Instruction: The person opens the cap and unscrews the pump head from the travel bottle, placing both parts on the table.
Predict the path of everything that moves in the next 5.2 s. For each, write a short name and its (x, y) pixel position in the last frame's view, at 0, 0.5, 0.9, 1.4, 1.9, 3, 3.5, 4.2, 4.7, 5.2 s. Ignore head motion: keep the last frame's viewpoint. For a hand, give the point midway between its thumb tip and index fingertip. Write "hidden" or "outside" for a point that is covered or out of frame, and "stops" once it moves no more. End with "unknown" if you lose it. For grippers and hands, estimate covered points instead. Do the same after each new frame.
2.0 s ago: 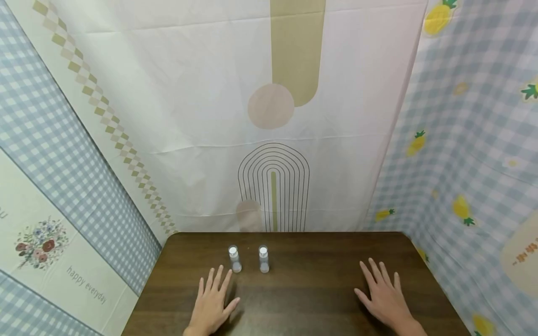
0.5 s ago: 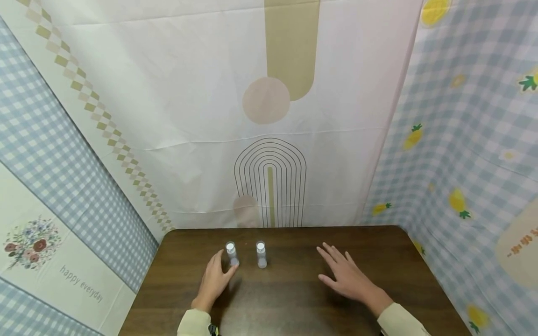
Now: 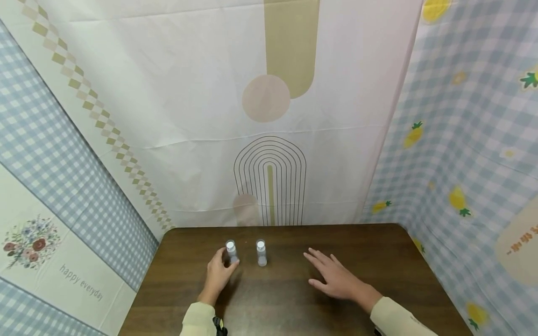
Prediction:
clear travel bottle: (233, 258) (233, 258) (233, 257) (231, 257) (234, 255) (267, 260) (275, 261) stops
clear plastic cap: (230, 245) (230, 245) (231, 245) (231, 244) (239, 240) (282, 248) (292, 249) (295, 250) (297, 249) (299, 249)
white pump head: (231, 247) (231, 248) (232, 248) (231, 247) (238, 243) (280, 250) (288, 251) stops
left hand: (234, 254) (235, 254) (236, 254) (234, 253) (240, 250) (276, 254) (283, 258) stops
right hand: (307, 266) (301, 276) (295, 274) (295, 264) (295, 246) (287, 245) (290, 248) (293, 250) (297, 248) (299, 248)

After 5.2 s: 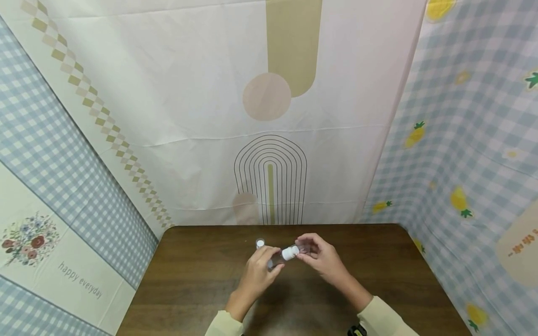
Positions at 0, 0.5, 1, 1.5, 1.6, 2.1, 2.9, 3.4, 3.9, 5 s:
clear travel bottle: (275, 260) (273, 261) (272, 260) (273, 261) (273, 261) (273, 262) (272, 263) (274, 263) (275, 261) (286, 258)
clear plastic cap: (299, 248) (302, 247) (314, 245) (322, 248) (322, 248) (329, 255) (335, 261) (335, 262) (334, 261) hidden
white pump head: (290, 252) (287, 254) (286, 253) (287, 253) (287, 253) (287, 254) (286, 255) (288, 255) (290, 253) (302, 254)
right hand: (299, 247) (305, 246) (317, 243) (319, 248) (319, 249) (327, 255) (332, 261) (332, 262) (335, 253) (320, 245)

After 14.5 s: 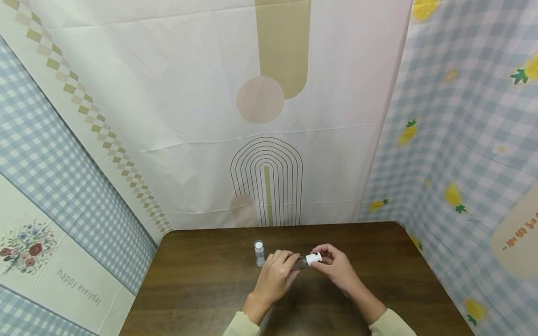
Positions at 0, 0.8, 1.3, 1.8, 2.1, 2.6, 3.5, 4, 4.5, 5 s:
white pump head: (314, 259) (323, 251) (340, 249) (353, 249) (356, 253) (358, 259) (359, 261) stops
right hand: (314, 257) (323, 248) (342, 245) (353, 246) (356, 251) (360, 256) (360, 258) (363, 258) stops

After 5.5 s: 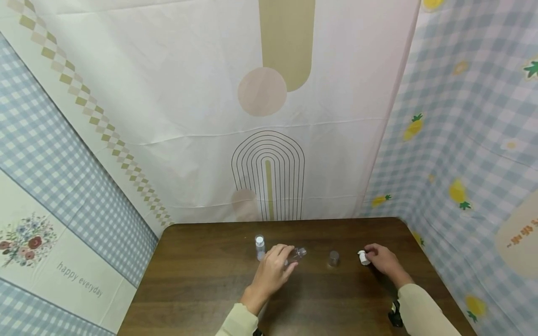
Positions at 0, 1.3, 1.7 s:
clear travel bottle: (295, 256) (303, 249) (304, 247)
left hand: (297, 256) (307, 248) (308, 245)
right hand: (368, 252) (365, 243) (363, 241)

